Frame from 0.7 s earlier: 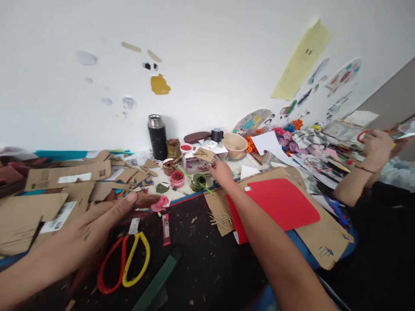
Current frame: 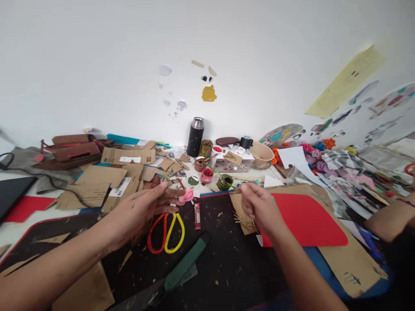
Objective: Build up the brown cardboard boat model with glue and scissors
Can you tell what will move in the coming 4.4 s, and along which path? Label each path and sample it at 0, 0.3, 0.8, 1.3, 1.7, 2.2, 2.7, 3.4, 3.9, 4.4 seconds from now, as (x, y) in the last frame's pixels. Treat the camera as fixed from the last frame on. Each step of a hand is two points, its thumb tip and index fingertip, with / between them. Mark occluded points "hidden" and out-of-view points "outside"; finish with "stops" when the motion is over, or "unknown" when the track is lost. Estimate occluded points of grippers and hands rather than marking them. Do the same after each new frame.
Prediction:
small pink flower ornament: (186, 196) (171, 192) (163, 188) (155, 185) (150, 195) (154, 201) (153, 201) (153, 202) stops
left hand: (170, 182)/(181, 193) (158, 193)/(173, 190) (154, 198)/(166, 186) (141, 181)/(150, 172) (153, 191)/(160, 188) (159, 198)/(161, 194) (158, 198)/(157, 198) (156, 201)/(156, 200) (157, 198)/(156, 197) (159, 198)/(153, 203)
right hand: (238, 183)/(235, 192) (185, 188)/(187, 195) (167, 184)/(166, 190) (158, 181)/(161, 184) (152, 193)/(156, 194) (155, 197)/(160, 198) (154, 198)/(158, 198) (158, 196)/(160, 196) (157, 199)/(157, 197) (154, 203)/(156, 199)

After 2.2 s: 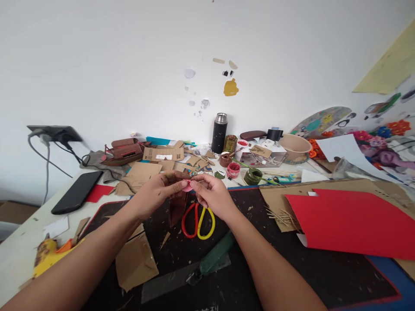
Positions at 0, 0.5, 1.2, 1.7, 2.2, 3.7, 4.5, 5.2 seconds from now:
left hand: (192, 182)/(192, 181) (191, 182)/(189, 184) (190, 183)/(189, 185) (191, 181)/(188, 183) (192, 180)/(186, 188) (193, 187)/(188, 181) (193, 188)/(187, 180) (190, 186)/(188, 184)

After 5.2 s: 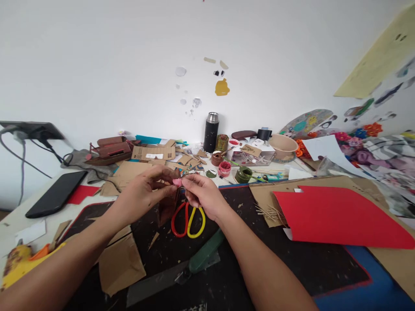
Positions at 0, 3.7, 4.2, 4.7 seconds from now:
small pink flower ornament: (177, 182) hidden (242, 147) hidden
right hand: (179, 178)/(180, 184) (262, 164)/(257, 172) (269, 184)/(261, 191) (264, 186)/(257, 193)

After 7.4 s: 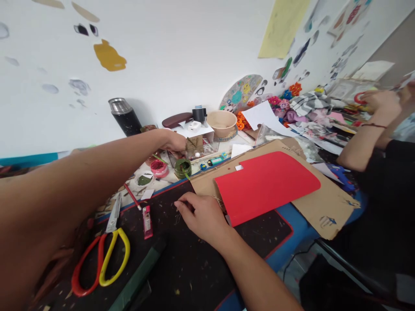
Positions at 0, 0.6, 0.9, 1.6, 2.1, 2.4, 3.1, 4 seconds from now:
left hand: (189, 159)/(190, 160) (199, 152)/(189, 160) (198, 154)/(190, 160) (199, 154)/(188, 161) (197, 153)/(186, 159) (193, 153)/(186, 158) (177, 147)/(182, 145) (22, 240)/(29, 227)
right hand: (176, 203)/(176, 207) (175, 206)/(177, 208) (174, 208)/(177, 209) (174, 208)/(177, 209) (174, 209)/(176, 209) (174, 211)/(177, 211) (176, 210)/(176, 213) (55, 213)/(78, 214)

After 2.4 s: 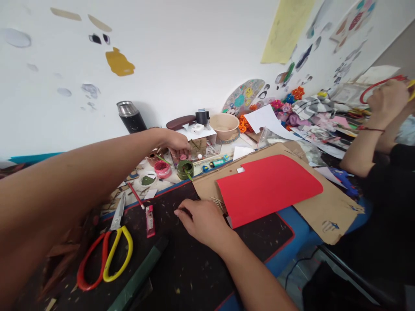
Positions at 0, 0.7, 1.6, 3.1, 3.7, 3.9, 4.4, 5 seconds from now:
small pink flower ornament: hidden hidden (41, 225) (77, 220) (77, 221) (65, 227) (58, 236) (43, 240)
left hand: (195, 154)/(188, 159) (181, 148)/(185, 146) (34, 233)/(41, 221) (22, 228)/(59, 219) (35, 231)/(63, 218) (34, 240)/(59, 222) (36, 245)/(50, 239) (30, 248)/(41, 236)
right hand: (176, 211)/(179, 211) (178, 210)/(178, 213) (66, 208)/(86, 210) (73, 230)/(79, 219) (73, 227)/(79, 220) (72, 229)/(78, 220) (65, 238)/(70, 224) (44, 242)/(56, 231)

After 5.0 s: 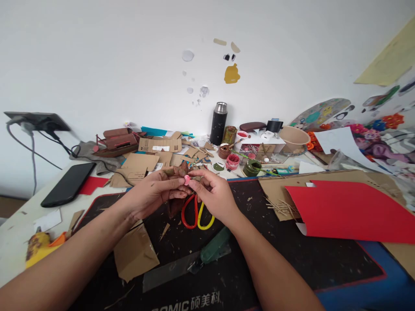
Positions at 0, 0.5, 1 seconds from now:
left hand: (188, 180)/(187, 177) (190, 180)/(188, 179) (193, 188)/(194, 180)

